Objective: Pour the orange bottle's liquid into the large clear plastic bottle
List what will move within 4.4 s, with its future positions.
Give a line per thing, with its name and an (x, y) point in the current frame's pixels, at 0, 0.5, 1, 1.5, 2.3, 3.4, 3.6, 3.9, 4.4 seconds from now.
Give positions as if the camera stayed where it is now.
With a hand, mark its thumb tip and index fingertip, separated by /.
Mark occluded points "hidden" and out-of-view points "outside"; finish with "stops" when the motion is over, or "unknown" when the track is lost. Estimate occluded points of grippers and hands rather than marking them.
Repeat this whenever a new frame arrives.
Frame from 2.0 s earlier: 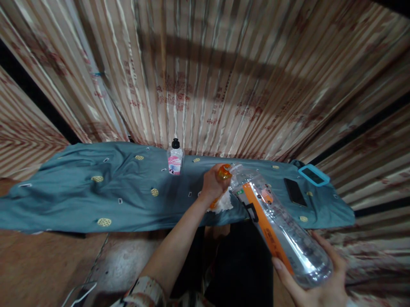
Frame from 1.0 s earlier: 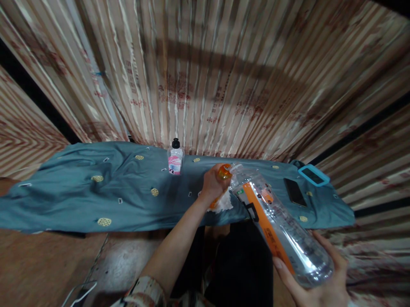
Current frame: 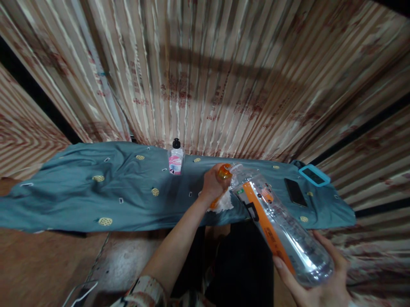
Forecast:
right hand: (275, 254)/(321, 233) (274, 255)/(322, 234) (274, 254)/(320, 234) (274, 252)/(319, 233) (274, 255)/(318, 234) (274, 261)/(321, 236) (275, 259)/(316, 236) (278, 261)/(314, 240) (280, 254)/(310, 234)

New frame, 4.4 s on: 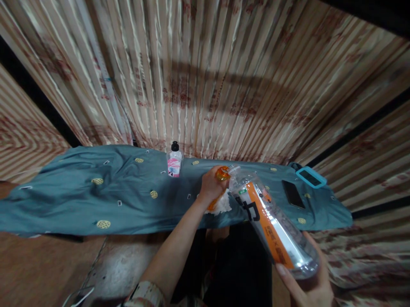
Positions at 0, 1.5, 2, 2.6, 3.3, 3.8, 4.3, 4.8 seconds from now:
right hand: (276, 253)/(306, 235) (268, 256)/(311, 237) (264, 262)/(314, 242) (263, 260)/(316, 242) (262, 258)/(313, 240) stops

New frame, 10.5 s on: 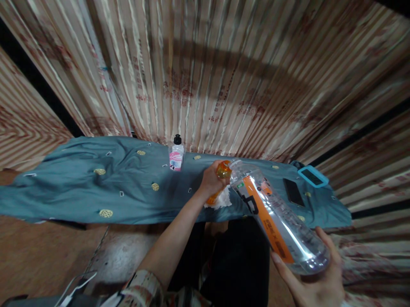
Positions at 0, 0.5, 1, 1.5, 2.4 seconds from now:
right hand: (271, 249)/(322, 231) (271, 249)/(323, 230) (271, 249)/(319, 229) (269, 248)/(311, 229) (268, 249)/(305, 229)

